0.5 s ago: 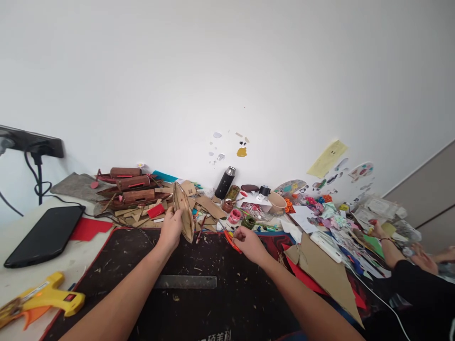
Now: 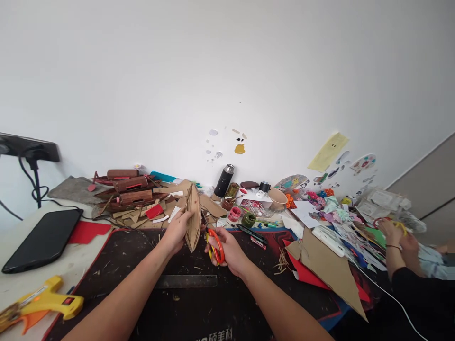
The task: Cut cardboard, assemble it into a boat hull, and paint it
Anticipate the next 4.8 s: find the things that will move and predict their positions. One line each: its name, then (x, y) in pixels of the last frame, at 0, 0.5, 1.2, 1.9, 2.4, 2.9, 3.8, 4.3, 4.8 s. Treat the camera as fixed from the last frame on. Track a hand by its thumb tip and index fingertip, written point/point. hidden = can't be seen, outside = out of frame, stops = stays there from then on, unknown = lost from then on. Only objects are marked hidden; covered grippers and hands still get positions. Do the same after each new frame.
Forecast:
brown cardboard boat hull: (193, 217) (188, 214) (182, 210) (185, 205) (179, 208) (179, 210) (177, 209) (176, 209) hidden
scissors with red and yellow handles: (214, 242) (219, 234) (212, 251) (203, 252) (205, 252) (209, 252) (212, 253) (213, 250) (221, 238)
right hand: (207, 236)/(211, 236) (211, 229)/(215, 227) (213, 254)/(209, 240) (205, 254)/(207, 246) (203, 254)/(206, 247) (208, 256)/(207, 242) (211, 258)/(210, 244) (210, 253)/(209, 241) (219, 238)/(220, 233)

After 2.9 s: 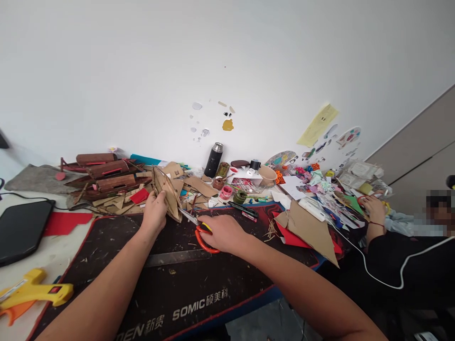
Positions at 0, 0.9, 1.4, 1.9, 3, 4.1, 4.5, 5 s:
brown cardboard boat hull: (167, 193) (165, 193) (164, 192) hidden (183, 202) (198, 196) stops
scissors with red and yellow handles: (201, 229) (204, 230) (205, 227) (213, 216) (220, 215) stops
right hand: (201, 233)/(199, 221) (204, 235)/(202, 222) (203, 230)/(201, 219) (211, 216)/(212, 211) (185, 199)/(187, 205) (202, 186)/(202, 193) (201, 187)/(202, 194) (198, 188)/(198, 195)

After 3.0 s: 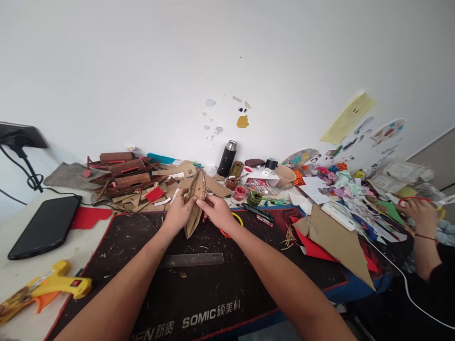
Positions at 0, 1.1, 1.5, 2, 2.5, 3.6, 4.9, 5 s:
brown cardboard boat hull: (195, 203) (211, 197) (209, 197) (208, 197) (195, 209) (193, 213) (204, 200) (203, 201)
left hand: (199, 196)/(194, 192) (212, 208)/(211, 204) (211, 210)/(209, 205) (211, 208)/(206, 197) (196, 192)/(193, 198) (193, 193)/(192, 197) (202, 199)/(202, 195) (203, 200)/(202, 195)
right hand: (197, 199)/(199, 206) (214, 186)/(215, 194) (213, 187)/(215, 195) (211, 189)/(211, 196) (194, 205)/(193, 205) (192, 208)/(190, 209) (203, 196)/(201, 200) (203, 196)/(201, 199)

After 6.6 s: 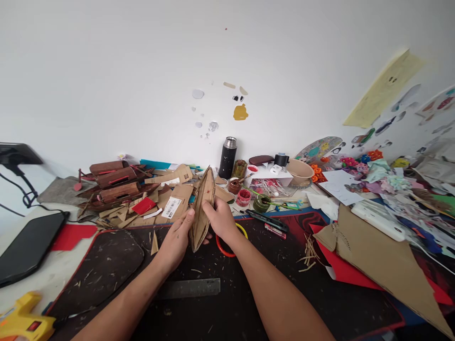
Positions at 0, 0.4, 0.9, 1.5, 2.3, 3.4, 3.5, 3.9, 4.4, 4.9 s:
brown cardboard boat hull: (202, 208) (201, 207) (200, 206) (203, 207) (190, 214) (194, 218) stops
left hand: (199, 208)/(206, 211) (197, 206)/(204, 209) (198, 208)/(203, 203) (200, 209)/(202, 199) (189, 211)/(191, 210) (194, 215)/(193, 206) (193, 214)/(191, 207) (189, 212)/(190, 212) (186, 214)/(189, 217) (186, 214)/(187, 214)
right hand: (203, 201)/(201, 205) (199, 198)/(200, 204) (208, 190)/(201, 203) (208, 189)/(199, 203) (194, 201)/(197, 215) (198, 199)/(207, 217) stops

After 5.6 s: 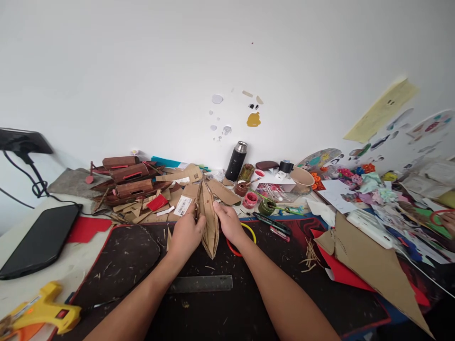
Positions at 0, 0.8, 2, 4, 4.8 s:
brown cardboard boat hull: (208, 216) (207, 217) (207, 215) (204, 216) (197, 218)
left hand: (201, 213)/(202, 213) (201, 210)/(204, 211) (199, 212)/(198, 202) (201, 207)/(205, 210) (192, 209)/(192, 210)
right hand: (213, 201)/(211, 218) (213, 201)/(212, 219) (214, 201)/(214, 221) (211, 201)/(213, 220) (205, 206)/(207, 224)

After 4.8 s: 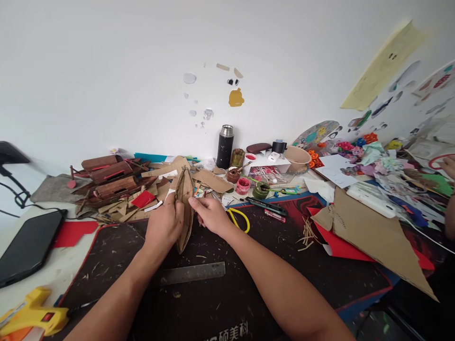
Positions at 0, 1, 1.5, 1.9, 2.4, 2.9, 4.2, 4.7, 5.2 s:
brown cardboard boat hull: (184, 209) (180, 211) (186, 214) (192, 218) (186, 211) (187, 213) (195, 218) (196, 219) (193, 214)
left hand: (178, 201)/(180, 203) (180, 198)/(182, 204) (184, 200)/(186, 206) (199, 203)/(198, 201) (194, 200)/(190, 192) (197, 203)/(194, 196) (205, 206)/(200, 208) (206, 208)/(202, 206) (186, 195)/(192, 193)
right hand: (188, 197)/(196, 215) (184, 203)/(197, 219) (190, 197)/(196, 209) (195, 192)/(203, 208) (219, 188)/(220, 202) (256, 183)/(258, 191) (250, 167)/(245, 170) (250, 166)/(245, 174) (255, 166)/(251, 175)

